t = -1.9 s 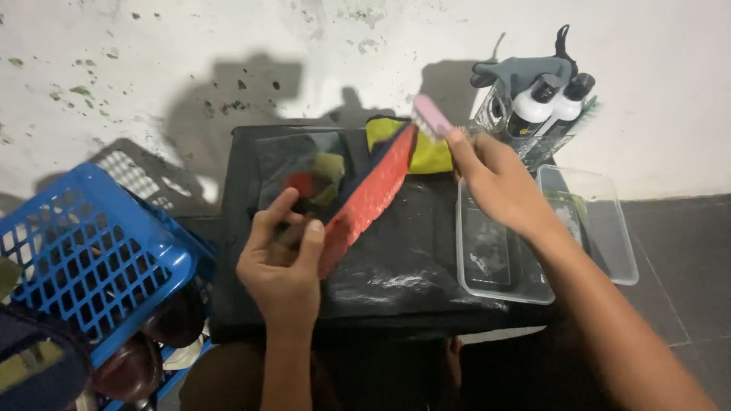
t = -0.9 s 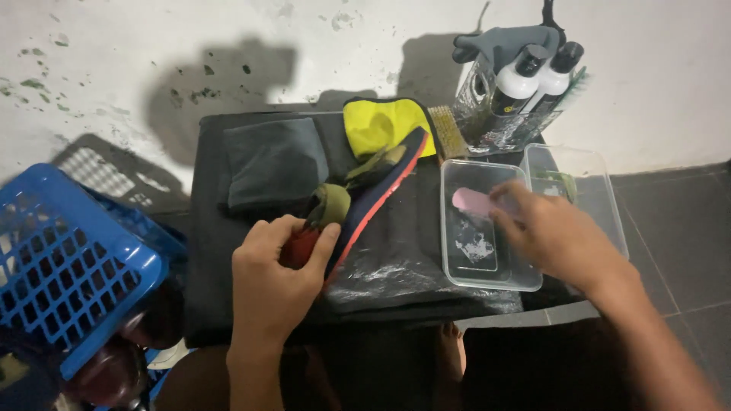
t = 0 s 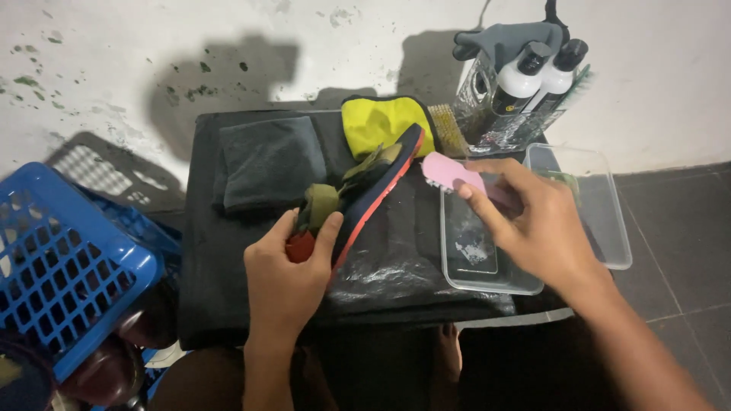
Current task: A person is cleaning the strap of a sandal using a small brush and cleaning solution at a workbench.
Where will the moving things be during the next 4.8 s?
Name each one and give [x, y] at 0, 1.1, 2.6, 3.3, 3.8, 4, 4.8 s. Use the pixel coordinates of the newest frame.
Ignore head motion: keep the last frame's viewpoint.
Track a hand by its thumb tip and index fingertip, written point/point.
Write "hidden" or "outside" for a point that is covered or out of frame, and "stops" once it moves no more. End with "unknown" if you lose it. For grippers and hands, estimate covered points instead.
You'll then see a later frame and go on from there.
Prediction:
small pink brush: [456, 177] [418, 174] [417, 168] [436, 140] [435, 138] [439, 138] [427, 137]
left hand: [340, 223]/[320, 252] [348, 226]/[335, 233] [348, 233]/[336, 237] [350, 235]/[335, 234] [348, 233]/[337, 235] [349, 234]/[335, 231] [345, 231]/[335, 221]
right hand: [466, 192]/[465, 173] [424, 195]/[432, 168] [423, 187]/[427, 157] [441, 153]/[446, 130] [444, 150]/[439, 131] [444, 149]/[443, 130] [432, 152]/[428, 133]

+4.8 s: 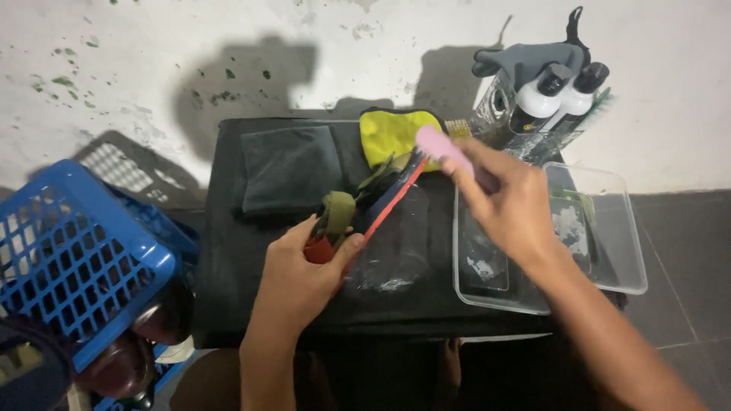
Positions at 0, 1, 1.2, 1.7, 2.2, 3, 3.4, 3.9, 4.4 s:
small pink brush: [445, 152] [454, 150] [468, 144] [451, 160] [457, 146] [436, 173] [442, 170] [452, 153] [439, 170]
left hand: [361, 239]/[352, 228] [372, 231]/[357, 232] [370, 233]/[361, 224] [370, 232]/[357, 231] [366, 237]/[363, 217] [364, 237]/[364, 216] [374, 234]/[354, 251] [377, 236]/[357, 251] [377, 234]/[359, 247]
right hand: [450, 166]/[447, 147] [461, 163]/[456, 135] [473, 160]/[473, 134] [456, 175]/[455, 150] [461, 160]/[462, 138] [438, 194]/[445, 159] [440, 188]/[448, 163] [447, 167]/[458, 147] [436, 188]/[442, 161]

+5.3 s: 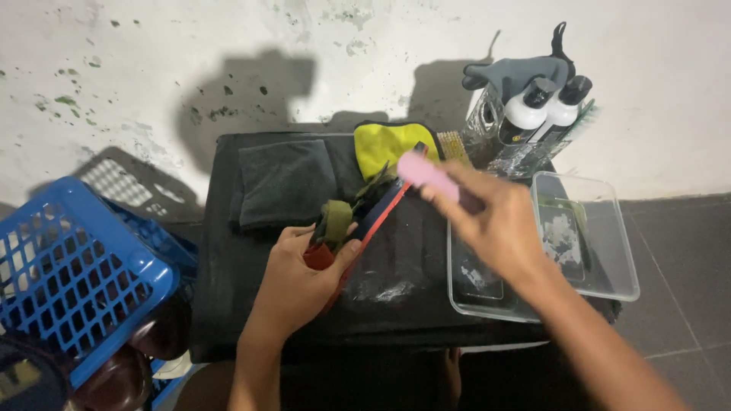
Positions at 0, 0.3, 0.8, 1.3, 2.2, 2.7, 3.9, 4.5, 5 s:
small pink brush: [429, 177] [434, 168] [439, 162] [424, 179] [445, 155] [429, 179] [445, 159] [440, 169] [446, 163]
left hand: [363, 242]/[347, 253] [366, 245]/[352, 250] [367, 245]/[352, 253] [366, 243]/[350, 254] [370, 246]/[351, 256] [369, 243]/[353, 255] [371, 245]/[352, 256] [360, 249]/[359, 226] [360, 249]/[359, 225]
right hand: [427, 194]/[433, 170] [430, 187]/[436, 164] [439, 179]/[445, 156] [420, 196]/[424, 170] [445, 175]/[455, 150] [426, 197]/[432, 168] [445, 178]/[455, 154] [441, 187]/[445, 154] [447, 178]/[455, 148]

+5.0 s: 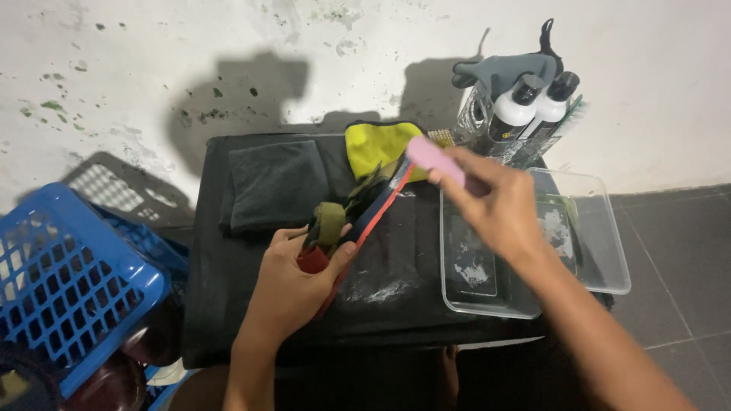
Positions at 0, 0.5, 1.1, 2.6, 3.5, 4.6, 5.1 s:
small pink brush: [436, 162] [410, 188] [415, 184] [427, 174] [404, 200] [405, 204] [397, 217]
right hand: [438, 177]/[445, 147] [413, 202]/[416, 169] [416, 205]/[424, 167] [427, 193]/[435, 170] [406, 213]/[406, 183] [406, 220]/[405, 188] [397, 238]/[399, 208]

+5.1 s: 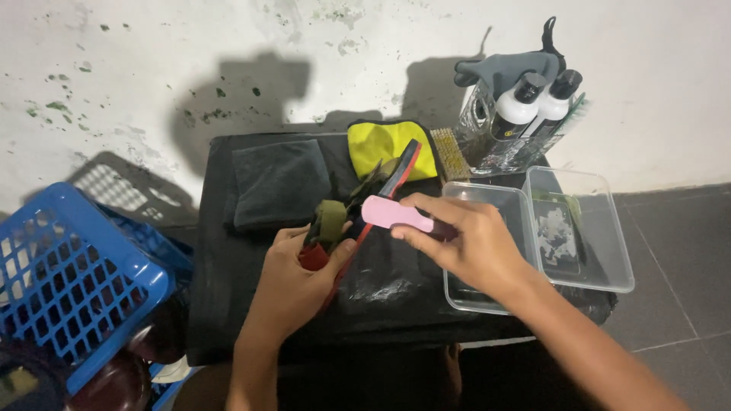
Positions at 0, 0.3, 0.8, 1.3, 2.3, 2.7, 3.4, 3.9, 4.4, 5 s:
small pink brush: [399, 216] [407, 205] [401, 209] [417, 183] [420, 181] [430, 169] [428, 167] [441, 148] [425, 170] [413, 184]
right hand: [399, 236]/[401, 206] [408, 223]/[405, 192] [404, 224]/[401, 192] [418, 201]/[423, 165] [422, 200]/[427, 162] [434, 182]/[433, 152] [427, 185]/[430, 153] [442, 160]/[441, 142] [426, 190]/[429, 155] [414, 202]/[419, 166]

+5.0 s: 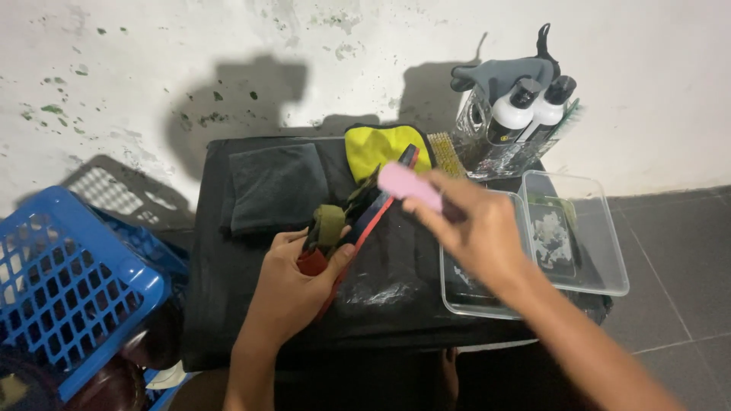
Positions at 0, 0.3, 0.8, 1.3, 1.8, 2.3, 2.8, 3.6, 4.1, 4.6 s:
small pink brush: [411, 187] [422, 172] [418, 183] [395, 208] [403, 195] [421, 177] [398, 204] [412, 188] [391, 216] [394, 211]
right hand: [412, 205]/[417, 170] [421, 190]/[428, 169] [417, 204]/[421, 168] [395, 229]/[401, 197] [405, 210]/[408, 177] [420, 196]/[429, 163] [399, 224]/[399, 192] [412, 209]/[417, 173] [391, 238]/[395, 202] [397, 229]/[400, 195]

